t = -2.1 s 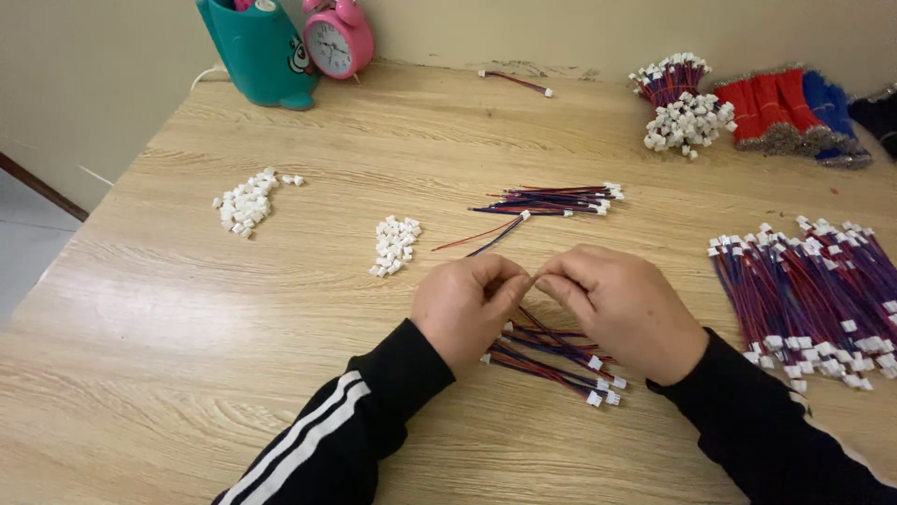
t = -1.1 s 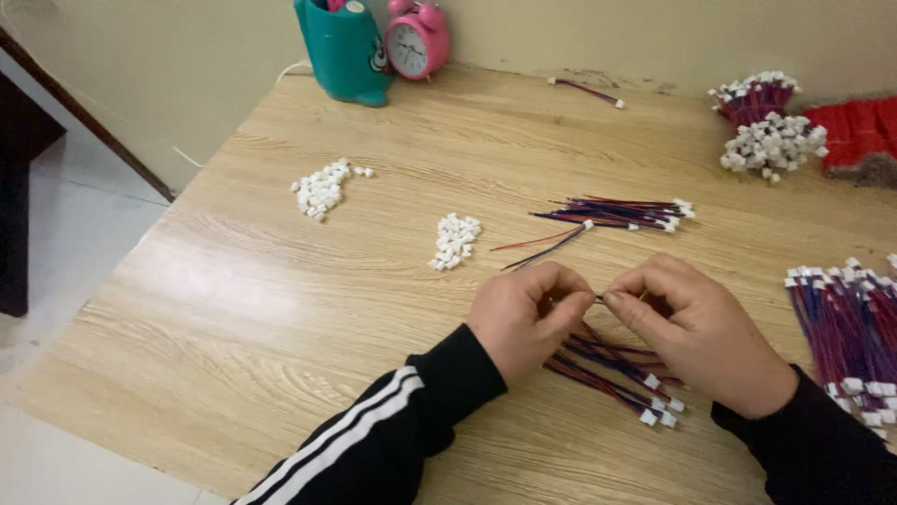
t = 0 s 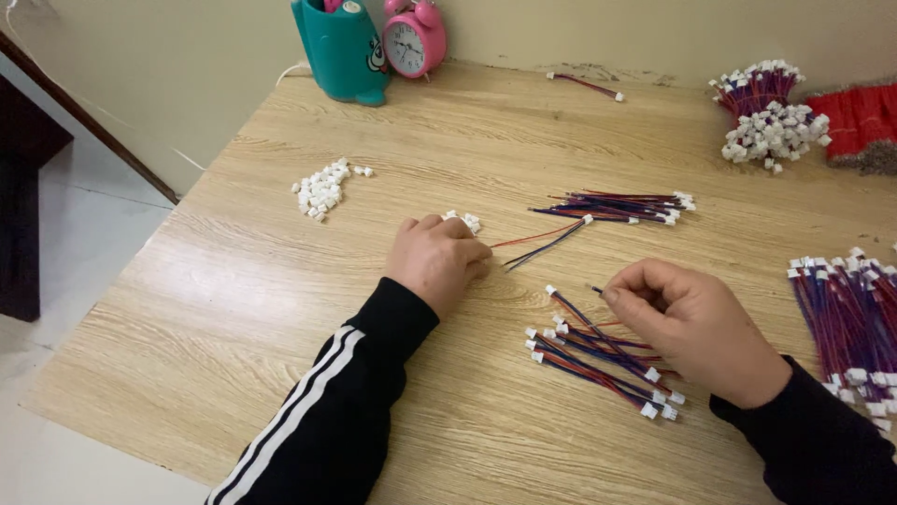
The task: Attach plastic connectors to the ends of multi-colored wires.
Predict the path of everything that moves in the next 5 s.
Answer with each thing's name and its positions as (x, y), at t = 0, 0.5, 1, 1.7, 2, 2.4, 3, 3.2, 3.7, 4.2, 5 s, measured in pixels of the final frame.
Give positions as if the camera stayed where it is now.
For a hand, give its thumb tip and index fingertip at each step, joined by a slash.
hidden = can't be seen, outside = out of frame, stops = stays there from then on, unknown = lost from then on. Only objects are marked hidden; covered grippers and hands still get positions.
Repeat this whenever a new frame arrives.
small white plastic connector: hidden hidden (540, 264) (579, 299) (580, 300) (583, 305) (581, 302) (582, 303) (585, 306) (578, 288) (580, 293)
left hand: (488, 262)/(481, 262) (476, 269)/(491, 265) (537, 271)/(537, 269) (573, 302)/(576, 291) (575, 304)/(577, 291) (577, 307)/(581, 298) (578, 303)/(580, 288) (577, 305)/(580, 291) (579, 305)/(582, 294) (580, 288)/(578, 269) (576, 290)/(577, 282)

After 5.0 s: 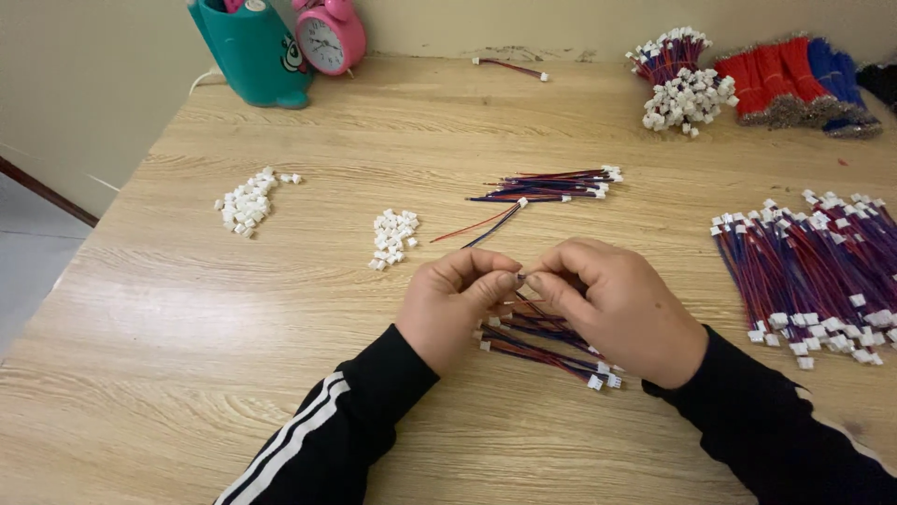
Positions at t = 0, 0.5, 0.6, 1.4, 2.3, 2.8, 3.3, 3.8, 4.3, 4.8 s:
red, blue and black wire set: (528, 278) (529, 276) (530, 277) (529, 282) (538, 295) stops
red, blue and black wire set: (486, 223) (486, 223) (486, 223) (486, 223) (483, 226) (535, 261) (556, 247) (518, 263) stops
small white plastic connector: (517, 278) (510, 275) (510, 275) (516, 282) (500, 298) stops
left hand: (513, 275)/(513, 267) (502, 272)/(509, 267) (503, 274)/(509, 268) (512, 278)/(516, 276) (491, 278)/(492, 267) (526, 266)/(523, 252) (500, 262)/(503, 276) (503, 266)/(513, 257) (502, 263)/(504, 259) (498, 259)/(502, 261)
right hand: (537, 277)/(533, 281) (537, 283)/(536, 288) (539, 282)/(539, 289) (541, 287)/(547, 297) (513, 213)/(518, 206) (541, 267)/(552, 266) (615, 228)/(602, 220) (526, 258)/(525, 266) (535, 252)/(535, 264) (525, 259)/(515, 259)

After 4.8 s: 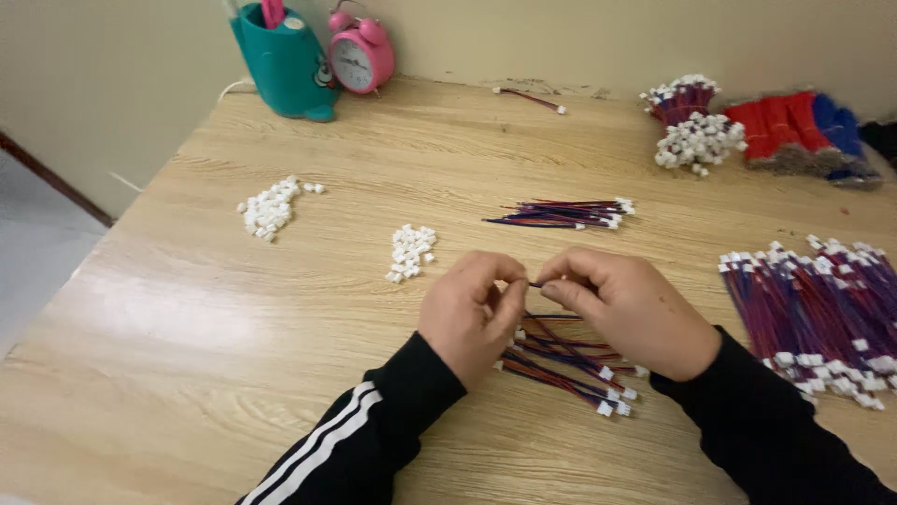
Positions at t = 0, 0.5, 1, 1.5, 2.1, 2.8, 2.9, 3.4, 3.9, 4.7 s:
small white plastic connector: hidden hidden hidden hidden (507, 286) (520, 286) (517, 285) (524, 290) stops
left hand: (519, 280)/(523, 282) (431, 239)/(434, 226) (436, 266)/(439, 260) (445, 266)/(446, 269) (507, 270)/(516, 278) (520, 286)/(529, 277) (517, 287)/(528, 277) (520, 294)/(531, 279) (521, 299)/(531, 283) (519, 296)/(522, 287)
right hand: (545, 281)/(535, 281) (553, 284)/(548, 289) (550, 288)/(545, 292) (550, 292)/(546, 297) (543, 296)/(542, 301) (546, 293)/(546, 300) (549, 289)/(550, 298) (546, 294)/(549, 299) stops

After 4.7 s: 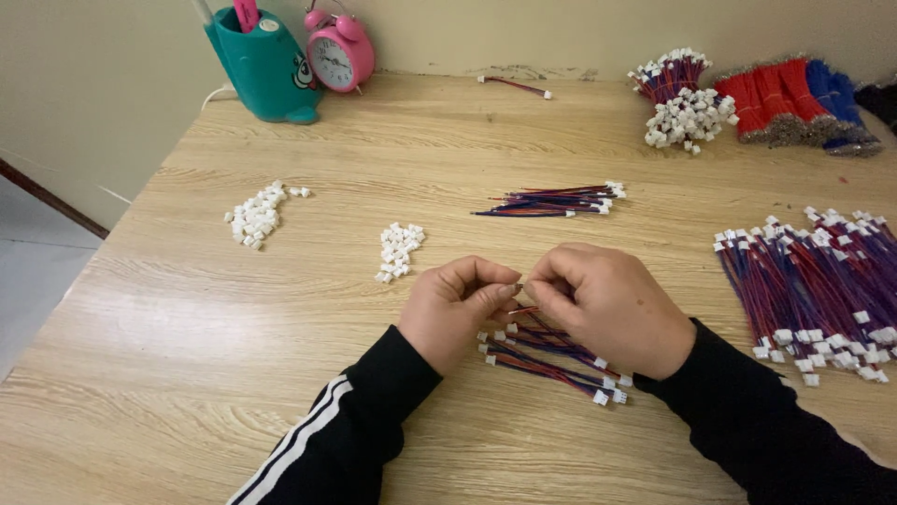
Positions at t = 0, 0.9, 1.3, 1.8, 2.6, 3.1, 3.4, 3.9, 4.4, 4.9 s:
red, blue and black wire set: (524, 288) (519, 279) (521, 278) (519, 279) (555, 279) stops
left hand: (509, 288)/(512, 279) (504, 276)/(510, 269) (504, 278)/(510, 270) (506, 280)/(512, 271) (513, 291)/(517, 277) (509, 289)/(515, 279) (507, 288)/(513, 280) (508, 289)/(514, 280) (506, 287)/(514, 276) (506, 266)/(493, 262)
right hand: (531, 286)/(536, 290) (529, 281)/(531, 290) (535, 281)/(539, 290) (531, 278)/(537, 290) (592, 221)/(587, 211) (591, 227)/(584, 222) (578, 221)/(574, 204) (561, 208)/(549, 195) (610, 202)/(608, 192) (611, 222)/(615, 213)

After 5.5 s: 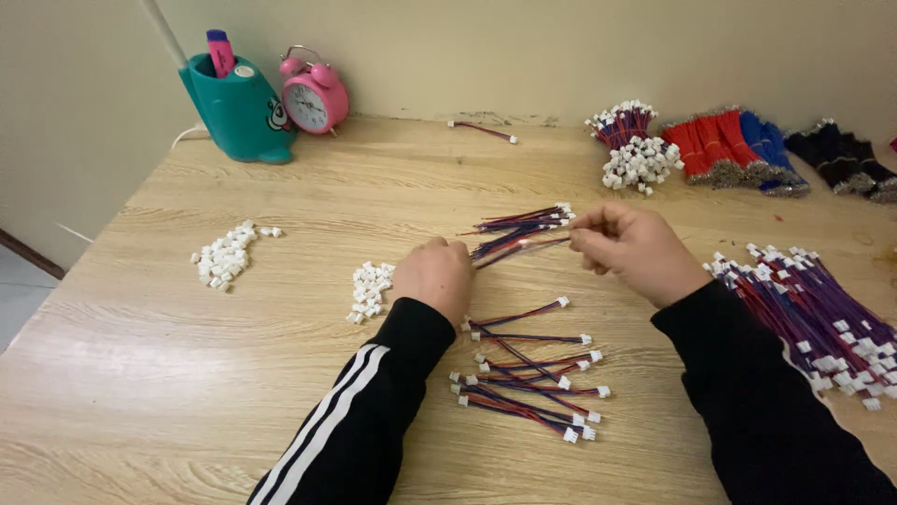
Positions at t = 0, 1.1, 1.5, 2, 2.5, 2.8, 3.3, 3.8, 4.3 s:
red, blue and black wire set: (530, 245) (536, 284) (525, 278) (505, 299) (504, 299) (504, 294) (503, 312) stops
left hand: (460, 271)/(454, 266) (528, 295)/(538, 287) (470, 295)/(471, 315) (487, 296)/(494, 287) (487, 299)/(488, 300) (484, 297)/(488, 298) (456, 307)/(461, 308) (381, 305)/(383, 300) (385, 296)/(393, 289)
right hand: (574, 240)/(574, 230) (552, 286)/(529, 263) (573, 269)/(557, 253) (518, 301)/(519, 307) (521, 299)/(519, 306) (522, 293)/(511, 291) (505, 311)/(511, 324) stops

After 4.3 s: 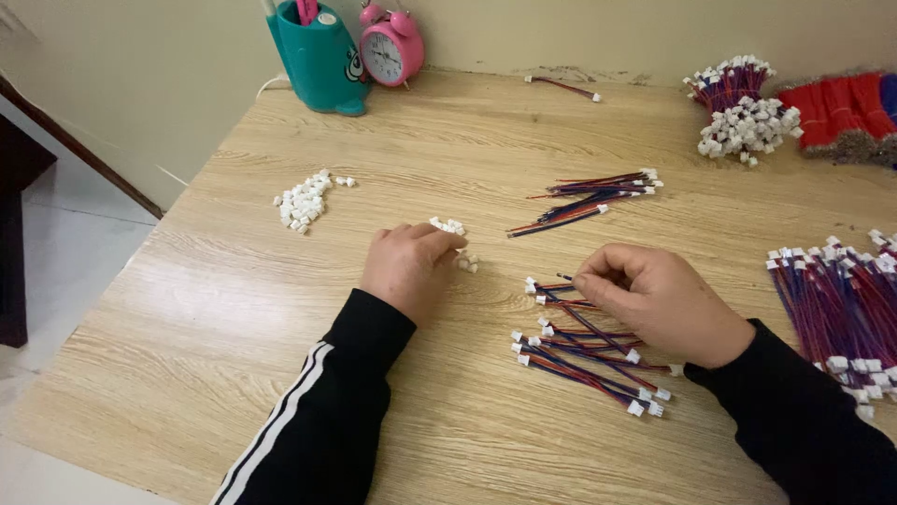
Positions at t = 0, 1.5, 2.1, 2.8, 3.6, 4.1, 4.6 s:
left hand: (453, 251)/(461, 245) (537, 258)/(549, 249) (557, 281)/(563, 273) (563, 280)/(562, 283) (545, 272)/(558, 265) (552, 277)/(562, 267) (552, 276)/(561, 267)

